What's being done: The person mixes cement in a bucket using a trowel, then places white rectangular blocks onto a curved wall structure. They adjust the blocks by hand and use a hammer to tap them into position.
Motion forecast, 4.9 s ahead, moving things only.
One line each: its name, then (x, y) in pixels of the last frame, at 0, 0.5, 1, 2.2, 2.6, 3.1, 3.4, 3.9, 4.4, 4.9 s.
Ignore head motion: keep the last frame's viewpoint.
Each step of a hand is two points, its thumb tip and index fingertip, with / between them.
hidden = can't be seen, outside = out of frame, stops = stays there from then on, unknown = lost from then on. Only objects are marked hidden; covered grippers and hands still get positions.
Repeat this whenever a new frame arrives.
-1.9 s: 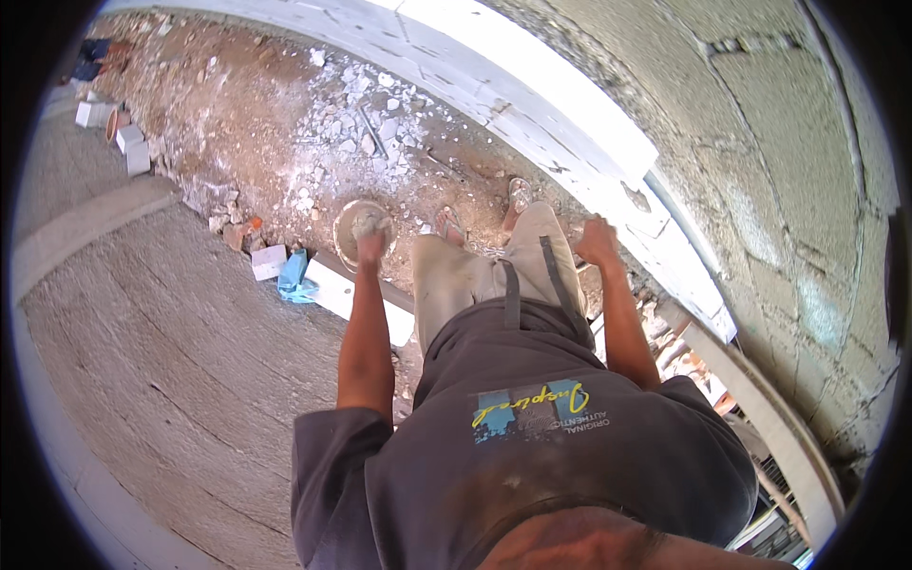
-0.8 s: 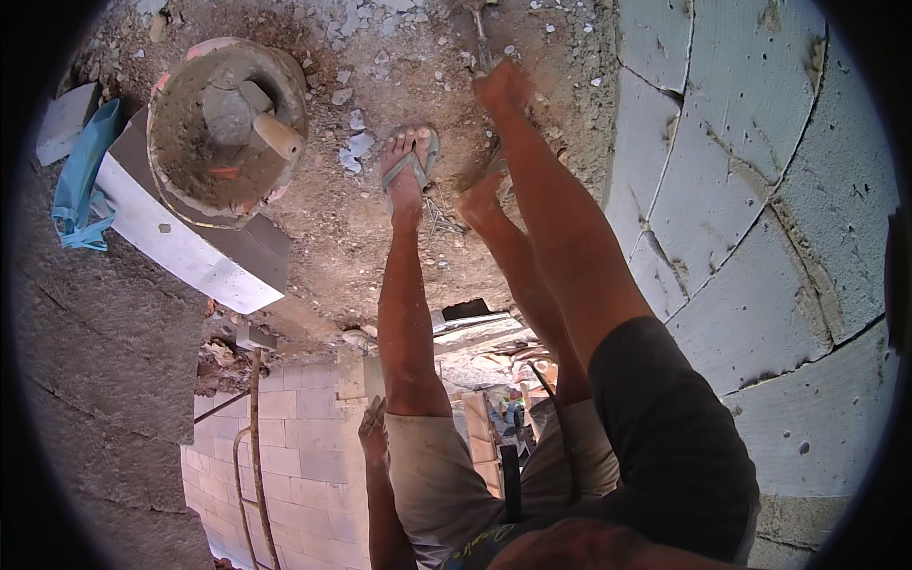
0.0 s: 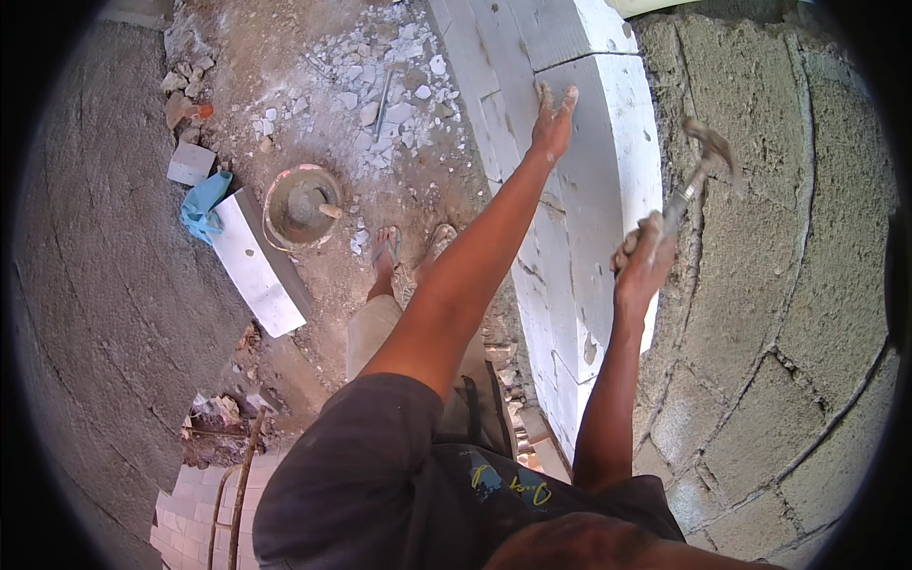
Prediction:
claw hammer: (690, 188) (706, 180) (716, 208) (635, 332) (627, 328) (617, 376) (603, 365) (594, 356) (596, 365) (505, 394)
left hand: (574, 89)/(542, 86) (572, 87)/(540, 83) (589, 67)/(556, 54) (589, 85)/(560, 42) (582, 79)/(562, 49) (577, 67)/(559, 48) (571, 55)/(545, 38) (591, 67)/(563, 42) (584, 59)/(554, 41) (629, 210)/(595, 193)
right hand: (661, 219)/(647, 226) (669, 202)/(654, 219) (693, 255)/(675, 256) (630, 360)/(625, 360) (620, 360)/(610, 369) (606, 404)/(605, 402) (596, 402)/(601, 396) (591, 395)/(597, 392) (598, 400)/(595, 400) (515, 411)/(499, 407)

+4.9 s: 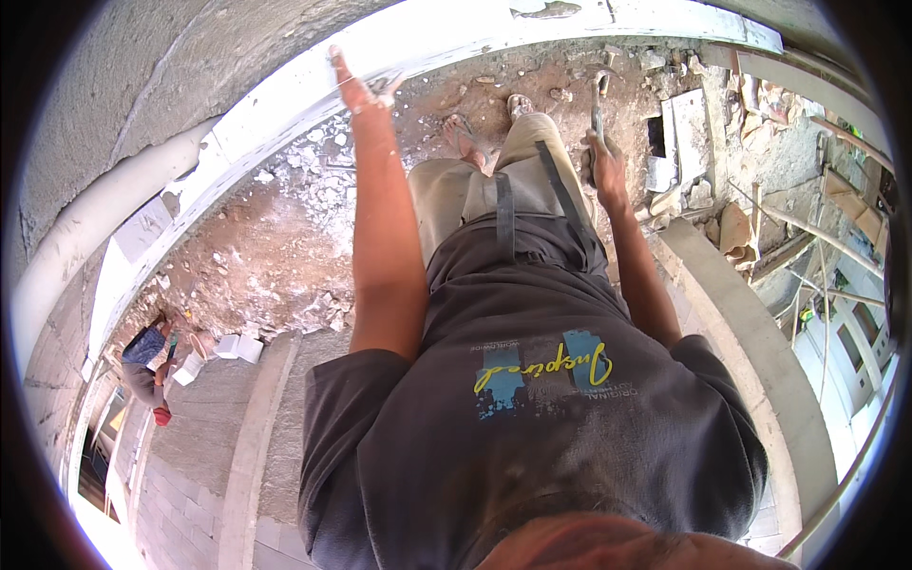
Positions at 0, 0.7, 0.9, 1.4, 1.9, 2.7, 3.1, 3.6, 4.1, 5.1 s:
claw hammer: (598, 117) (532, 46) (529, 48) (568, 105) (515, 111) (454, 137) (454, 137) (454, 137) hidden hidden
large white block with a mortar spot: (428, 270) (428, 270) (428, 270) (428, 270) (428, 270) (455, 309) (479, 264) (469, 280) (444, 280) (320, 213)
left hand: (335, 50)/(348, 58) (343, 51)/(344, 58) (341, 53)/(343, 59) (345, 51)/(351, 56) (491, 250)/(499, 252) (509, 270)/(520, 276) (500, 261)/(510, 271) (496, 274)/(500, 260) (489, 267)/(490, 246) (333, 238)/(331, 204)
right hand: (592, 131)/(584, 146) (536, 49)/(530, 57) (532, 53)/(530, 64) (572, 110)/(569, 118) (507, 130)/(519, 129) (486, 246)/(486, 233) (483, 247)/(483, 235) (484, 273)/(470, 261) (456, 304)/(424, 274) (334, 213)/(282, 187)

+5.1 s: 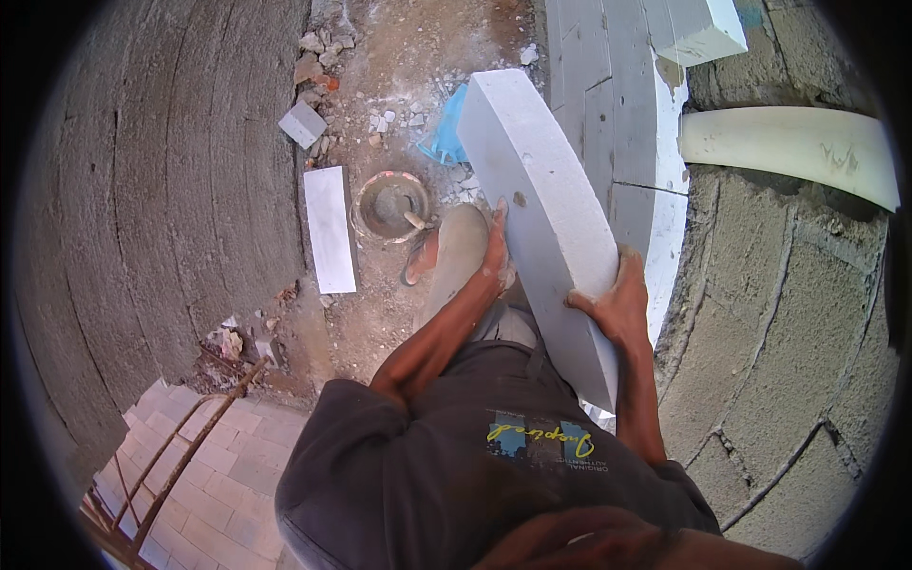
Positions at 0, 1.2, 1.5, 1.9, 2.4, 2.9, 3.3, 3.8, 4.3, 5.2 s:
large white block with a mortar spot: (549, 228) (717, 249) (702, 252) (714, 322) (677, 272) (685, 198) (685, 195) (679, 186) (680, 181) (682, 174)
left hand: (502, 201)/(527, 204) (695, 229)/(664, 226) (680, 247)/(651, 239) (682, 309)/(666, 303) (659, 255)/(645, 263) (669, 172)/(653, 174) (665, 172)/(646, 175) (677, 143)/(651, 150) (714, 62)/(646, 6) (669, 49)/(731, 82)
right hand: (571, 299)/(615, 250) (709, 366)/(765, 335) (688, 373)/(743, 340) (679, 440)/(740, 414) (666, 379)/(716, 351) (680, 294)/(731, 274) (679, 288)/(729, 269) (677, 262)/(732, 249) (674, 249)/(727, 250) (669, 267)/(723, 255)

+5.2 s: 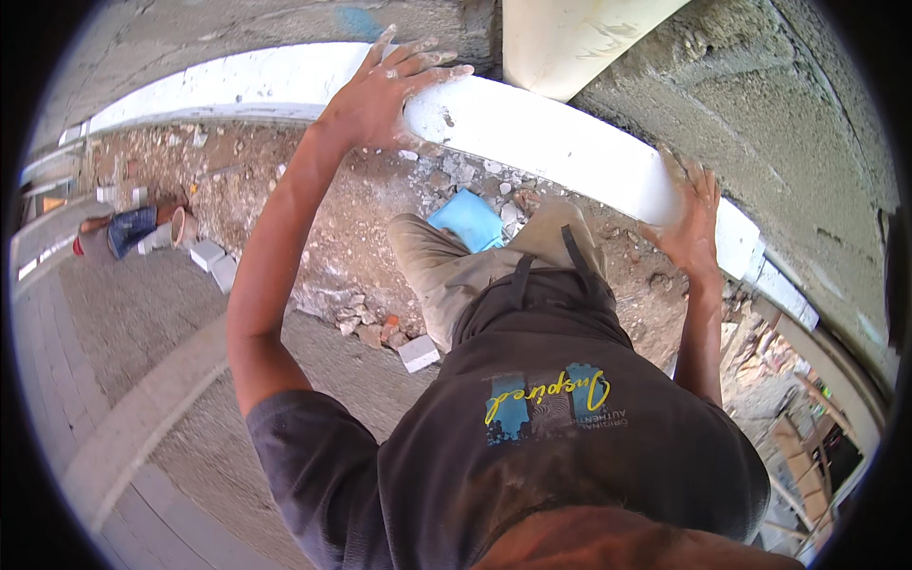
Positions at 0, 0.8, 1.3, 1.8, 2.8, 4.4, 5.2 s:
large white block with a mortar spot: (570, 145) (475, 91) hidden hidden (606, 135) (475, 114) (609, 161)
light blue bag: (467, 221) (467, 221) (466, 221) (463, 255) (525, 385) stops
left hand: (427, 143)/(462, 69) (442, 122)/(477, 55) unknown
right hand: (653, 224)/(666, 155) (458, 304)/(454, 309) (458, 241)/(476, 256) (481, 280)/(485, 284) (461, 315)/(455, 313) (444, 364)/(444, 358) (285, 256)/(281, 253)

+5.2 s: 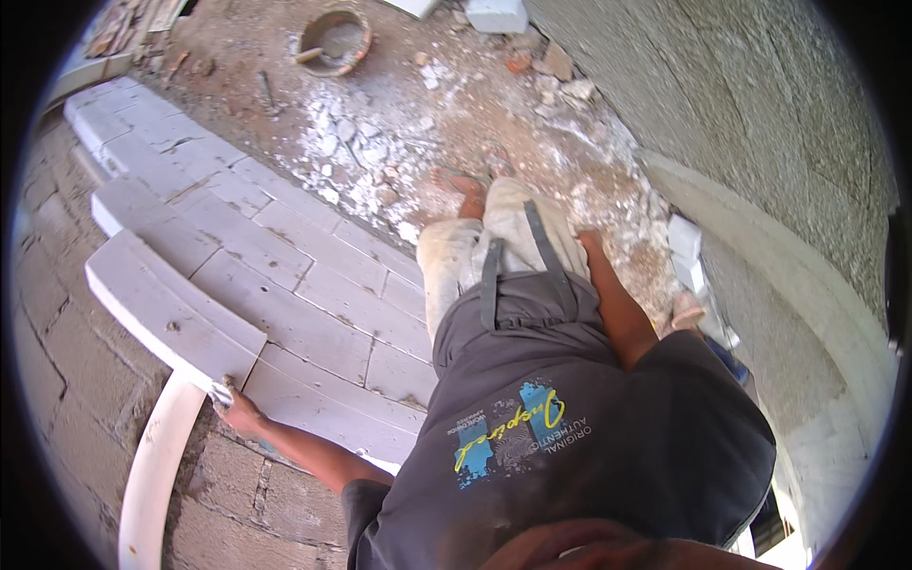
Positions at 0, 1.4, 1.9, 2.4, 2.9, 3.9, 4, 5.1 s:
left hand: (225, 376)/(213, 397) (457, 313)/(463, 307) (338, 244)/(338, 244) (249, 3)/(258, 9) unknown
right hand: (570, 232)/(575, 235) (537, 107)/(540, 105) (480, 71)/(484, 71) (497, 108)/(499, 114) (447, 155)/(445, 157) (469, 199)/(469, 200) (459, 207)/(468, 208) (602, 254)/(594, 248)

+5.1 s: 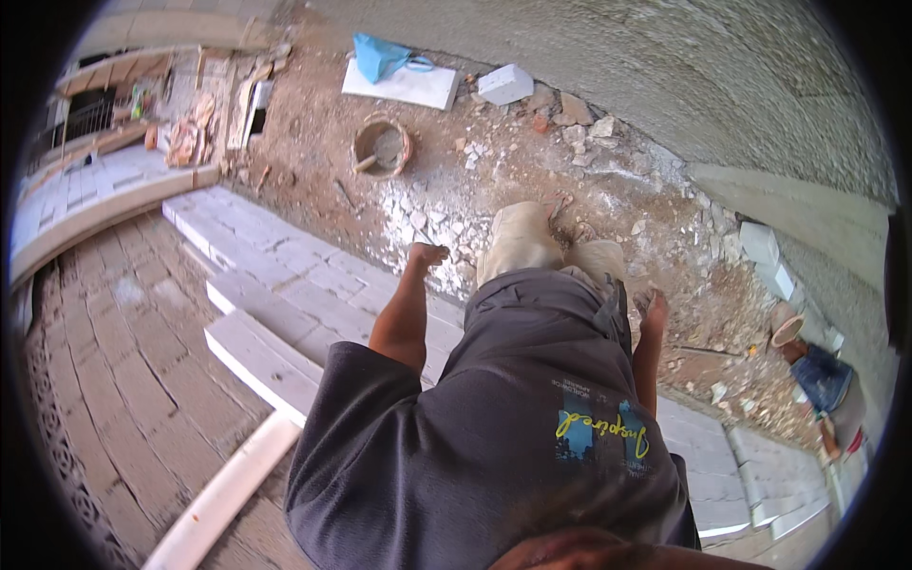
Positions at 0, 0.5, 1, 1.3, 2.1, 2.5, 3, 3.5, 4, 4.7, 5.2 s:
large white block with a mortar spot: (261, 365) (261, 365) (261, 365) (261, 365) (261, 365) (261, 365) (261, 365) (261, 365) (261, 365) (267, 384) (267, 384)
metal hatchet: (414, 231) (414, 231) (414, 231) (414, 231) (443, 238) (409, 230) (311, 243) (250, 357) (283, 413) (277, 399) (272, 400)
left hand: (445, 248)/(447, 252) (497, 323)/(488, 331) (425, 281)/(426, 282) (418, 280)/(418, 285) (433, 210)/(423, 220) (412, 231)/(403, 233) (320, 248)/(301, 256) (326, 397)/(320, 435) (332, 398)/(327, 431) (284, 421)/(292, 451) (277, 426)/(282, 441)
right hand: (655, 289)/(648, 284) (655, 195)/(648, 196) (559, 152)/(560, 157) (491, 118)/(491, 121) (522, 101)/(524, 104) (467, 116)/(474, 115) (294, 231)/(300, 236) (242, 360)/(244, 355) (266, 415)/(273, 415) (264, 401)/(269, 404) (260, 401)/(264, 407)

